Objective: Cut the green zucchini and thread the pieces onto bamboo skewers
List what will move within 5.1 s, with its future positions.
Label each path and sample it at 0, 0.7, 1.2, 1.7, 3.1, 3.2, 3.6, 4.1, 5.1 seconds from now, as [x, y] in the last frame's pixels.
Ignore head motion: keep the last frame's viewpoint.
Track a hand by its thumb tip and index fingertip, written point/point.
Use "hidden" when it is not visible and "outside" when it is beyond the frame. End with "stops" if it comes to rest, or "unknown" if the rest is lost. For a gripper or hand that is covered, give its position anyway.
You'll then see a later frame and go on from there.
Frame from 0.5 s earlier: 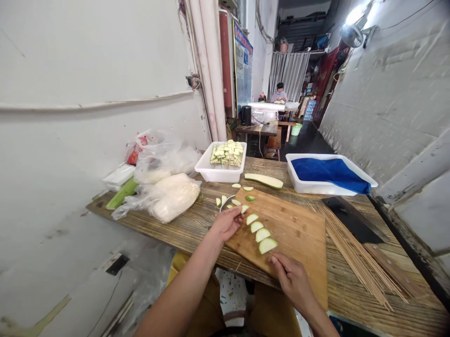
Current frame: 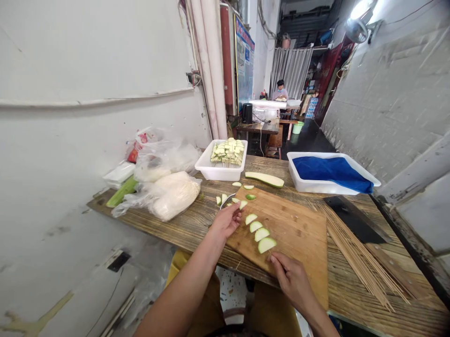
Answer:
bamboo skewer with zucchini slices: [261, 234] [260, 233] [261, 234] [261, 234] [261, 234] [261, 235] [261, 235] [262, 234] [265, 224]
half-moon zucchini slice: [243, 204] [244, 206] [244, 205] [244, 205] [245, 206] [245, 206] [247, 208] [249, 211] [260, 200]
left hand: [240, 204]/[241, 205] [243, 204]/[241, 208] [245, 202]/[241, 207] [245, 202]/[241, 207] [246, 202]/[242, 209] [246, 203]/[242, 209] [247, 204]/[243, 209] [249, 208]/[246, 212] [255, 208]/[262, 210]
right hand: [273, 259]/[268, 264] [272, 259]/[268, 266] [273, 258]/[268, 267] [273, 258]/[269, 267] [273, 258]/[269, 268] [273, 258]/[270, 269] [274, 258]/[269, 266] [273, 256]/[269, 265] [273, 253]/[265, 249]

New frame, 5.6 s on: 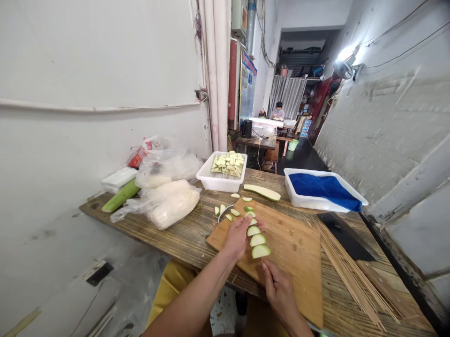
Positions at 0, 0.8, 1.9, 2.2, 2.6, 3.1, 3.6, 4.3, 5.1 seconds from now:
bamboo skewer with zucchini slices: [257, 240] [256, 239] [237, 177] [224, 156] hidden hidden hidden hidden hidden
half-moon zucchini slice: [250, 214] [249, 217] [231, 168] hidden hidden hidden hidden hidden hidden
left hand: [253, 213]/[257, 219] [246, 209]/[254, 214] [230, 232]/[230, 239] unknown
right hand: [265, 267]/[257, 267] [265, 264]/[258, 267] [243, 189]/[243, 194] [225, 165]/[228, 162] unknown

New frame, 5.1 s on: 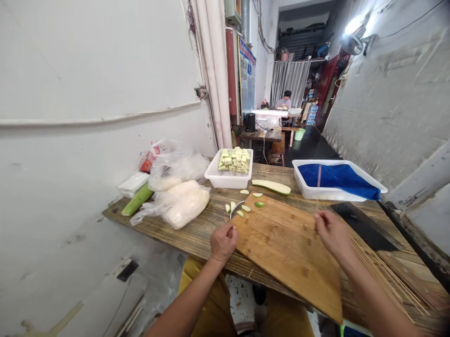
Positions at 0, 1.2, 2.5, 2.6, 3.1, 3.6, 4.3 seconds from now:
bare bamboo skewer: [319, 183] [279, 196] [269, 235] stops
half-moon zucchini slice: [257, 194] [259, 190] [256, 212] stops
left hand: [234, 228]/[235, 232] [262, 191]/[264, 189] [251, 211]/[253, 208] stops
right hand: [315, 216]/[314, 219] [285, 212]/[281, 212] [284, 262]/[279, 250] stops

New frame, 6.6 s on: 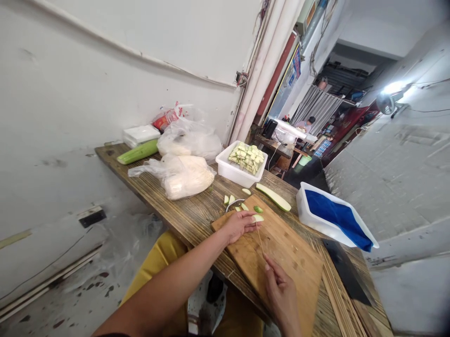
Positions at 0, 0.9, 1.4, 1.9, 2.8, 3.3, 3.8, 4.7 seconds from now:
bare bamboo skewer: [260, 242] [267, 247] [269, 247] [272, 250] stops
half-moon zucchini slice: [258, 218] [249, 204] [256, 204] [241, 198] [230, 213] [233, 211] hidden hidden
left hand: [256, 217]/[257, 213] [250, 208]/[253, 205] [257, 205]/[257, 199] [243, 202]/[242, 195] [235, 215]/[235, 208] [238, 214]/[238, 207] [240, 214]/[235, 210] [258, 199]/[257, 200]
right hand: [266, 266]/[262, 256] [272, 272]/[265, 259] [273, 272]/[266, 258] [274, 275]/[267, 264] [272, 274]/[266, 263] [270, 271]/[263, 261] [272, 276]/[266, 265] [275, 277]/[267, 267]

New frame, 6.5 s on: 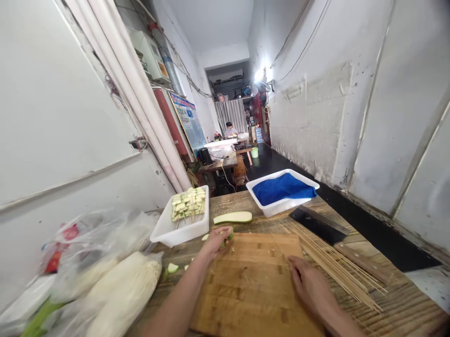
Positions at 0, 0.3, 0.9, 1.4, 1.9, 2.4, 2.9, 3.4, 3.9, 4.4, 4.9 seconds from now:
bare bamboo skewer: [286, 259] [301, 250] [303, 252] [305, 254] hidden hidden hidden hidden hidden hidden hidden
green zucchini end piece: [231, 235] [258, 221] [266, 224] stops
wooden cutting board: [253, 279] [253, 279] [253, 279] [254, 280] [243, 288] [244, 292] [245, 284] [247, 283] [249, 286] [249, 282] [249, 282]
cleaver with wooden handle: [319, 227] [319, 227] [319, 227] [319, 227] [319, 227] [319, 227] [319, 227] [319, 227] [319, 227] [317, 227] [319, 209]
left hand: [237, 228]/[237, 227] [262, 222]/[264, 221] [264, 226]/[270, 221] [214, 252]/[216, 248] [178, 301]/[184, 296] outside/[196, 312] outside/[200, 319] outside/[202, 322] outside/[199, 332] outside/[200, 328] outside/[200, 327]
right hand: [295, 267]/[287, 259] [303, 261]/[297, 253] [310, 264]/[305, 254] [310, 264]/[308, 255] [310, 261]/[312, 256] [307, 260]/[311, 258] [304, 256]/[308, 250] [302, 260]/[305, 253] [304, 264]/[307, 255] [337, 244]/[339, 237] [349, 242]/[357, 235]

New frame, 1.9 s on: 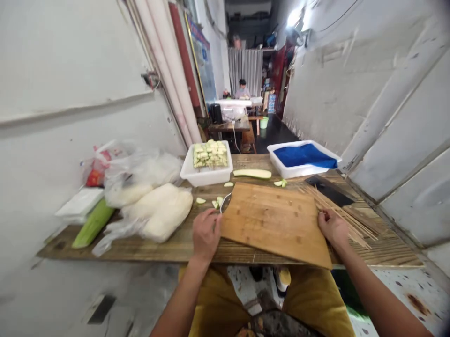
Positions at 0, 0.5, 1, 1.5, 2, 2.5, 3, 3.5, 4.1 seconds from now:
cleaver with wooden handle: [329, 191] [329, 191] [329, 191] [329, 191] [329, 191] [329, 193] [339, 179] [356, 197] [316, 209]
left hand: [220, 220]/[222, 219] [244, 253]/[232, 230] [241, 252]/[234, 235] [241, 252]/[236, 237] [239, 254]/[235, 242] [235, 252]/[233, 240] [236, 252]/[233, 240] [235, 253]/[232, 239] [233, 254]/[230, 241]
right hand: [322, 215]/[322, 212] [319, 213]/[322, 213] [316, 212]/[320, 208] [315, 214]/[317, 210] [319, 215]/[321, 210] [350, 206]/[351, 202] [363, 205]/[370, 201] [357, 232]/[369, 248] [321, 241]/[335, 247]

